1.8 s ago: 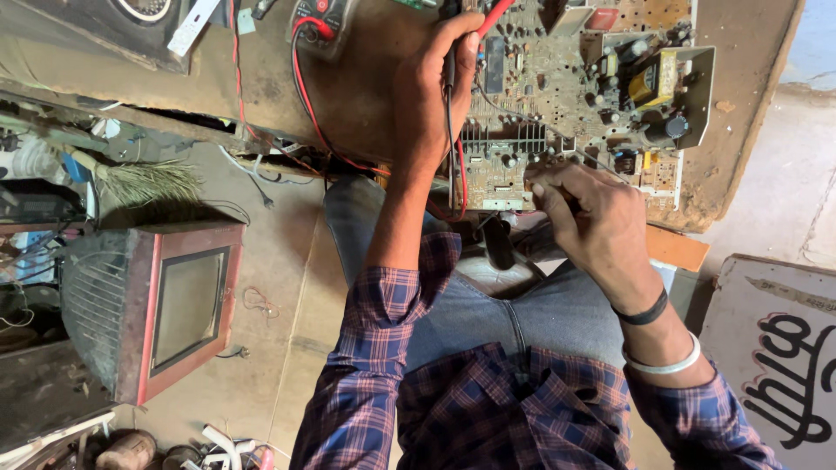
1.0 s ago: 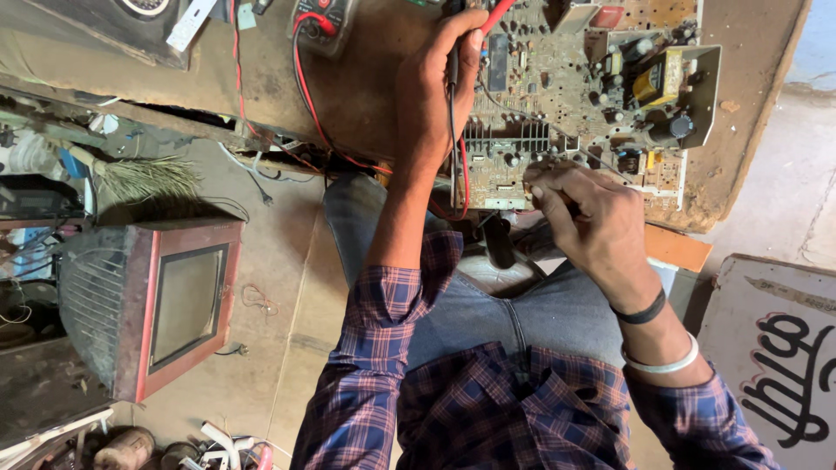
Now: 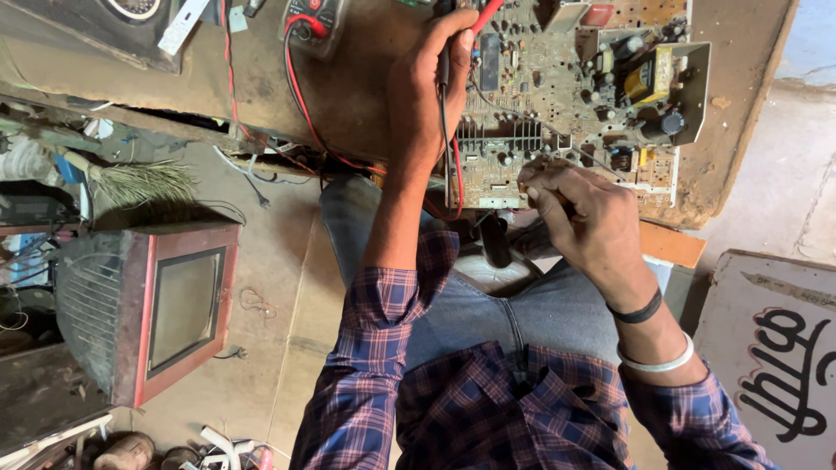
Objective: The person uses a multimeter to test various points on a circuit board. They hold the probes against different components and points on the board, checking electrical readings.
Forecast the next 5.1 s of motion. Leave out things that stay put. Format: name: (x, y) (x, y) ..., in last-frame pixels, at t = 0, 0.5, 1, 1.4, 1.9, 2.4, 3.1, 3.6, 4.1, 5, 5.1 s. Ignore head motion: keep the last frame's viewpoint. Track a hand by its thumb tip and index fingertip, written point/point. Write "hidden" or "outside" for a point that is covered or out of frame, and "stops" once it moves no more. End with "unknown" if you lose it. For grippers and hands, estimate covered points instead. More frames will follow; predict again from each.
red and black multimeter probes: (465, 33) (463, 32) (464, 34) (463, 33) (466, 34) (484, 17) stops
small yellow capacitor: (524, 196) (524, 196) hidden hidden hidden hidden hidden hidden hidden (714, 194) (726, 213)
left hand: (467, 31)/(469, 13) (467, 31)/(469, 14) (467, 33)/(469, 15) (468, 31)/(470, 14) (468, 33)/(471, 17) (478, 29)/(483, 15) stops
right hand: (535, 190)/(535, 183) (535, 188)/(536, 181) (536, 188)/(540, 181) (536, 187)/(540, 181) (540, 200)/(543, 188) (663, 210)/(673, 204) (717, 175)/(726, 173) (702, 160)/(709, 162) (705, 168)/(702, 170) (714, 197)/(735, 194) (715, 207)/(732, 208)

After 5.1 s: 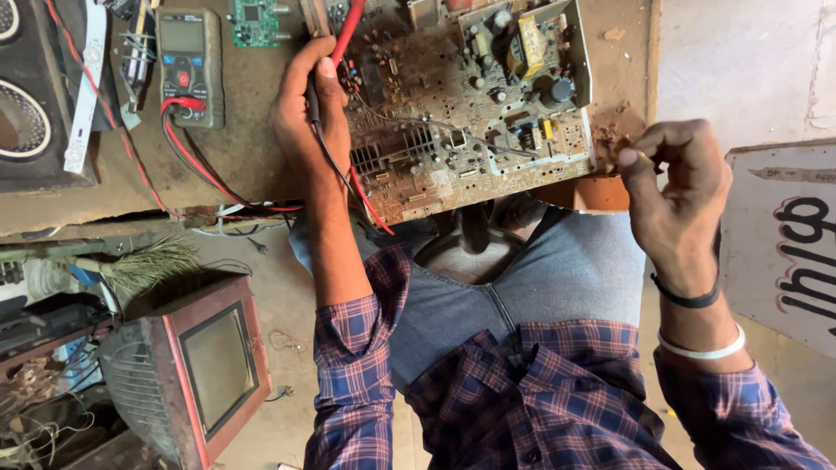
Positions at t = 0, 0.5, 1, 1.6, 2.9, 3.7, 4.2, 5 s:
red and black multimeter probes: (328, 51) (317, 60) (319, 56) (321, 56) (315, 69) (312, 72) stops
small yellow capacitor: (639, 154) (569, 161) (563, 174) (554, 167) (558, 182) (490, 198) hidden hidden
left hand: (326, 62)/(329, 45) (320, 69)/(321, 50) (322, 67)/(321, 47) (324, 67)/(322, 47) (317, 67)/(317, 52) (314, 65)/(313, 51) stops
right hand: (625, 152)/(644, 147) (559, 188)/(574, 132) (555, 188)/(562, 162) (541, 195)/(558, 141) (546, 188)/(541, 177) (485, 203)/(483, 186) (443, 194)/(445, 186) (439, 195)/(439, 186)

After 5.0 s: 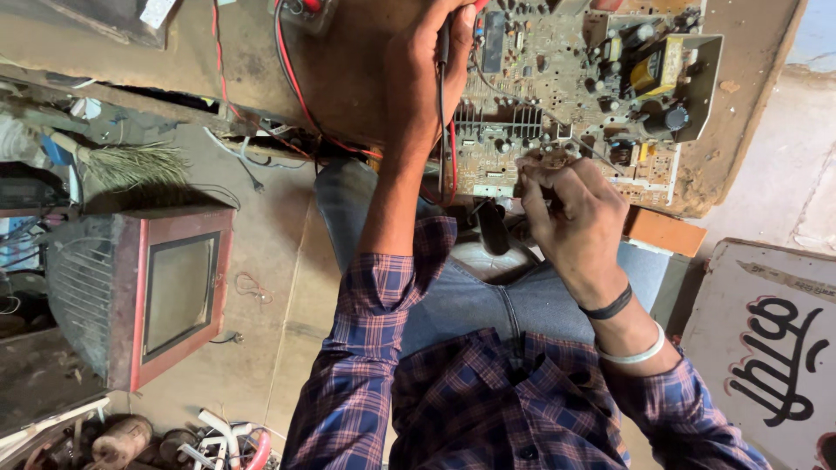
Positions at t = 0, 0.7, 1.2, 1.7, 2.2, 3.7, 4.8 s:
red and black multimeter probes: (458, 18) (459, 10) (461, 8) (461, 17) (459, 22) (450, 35) (454, 36)
left hand: (468, 9)/outside (469, 9)/outside (470, 7)/outside (470, 12)/outside (470, 13)/(470, 4) (473, 12)/(474, 3) (475, 11)/(470, 15)
right hand: (529, 183)/(534, 174) (525, 175)/(534, 171) (544, 165)/(551, 163) (542, 179)/(551, 184) (538, 174)/(542, 171) (533, 172)/(533, 158) (543, 169)/(544, 156)

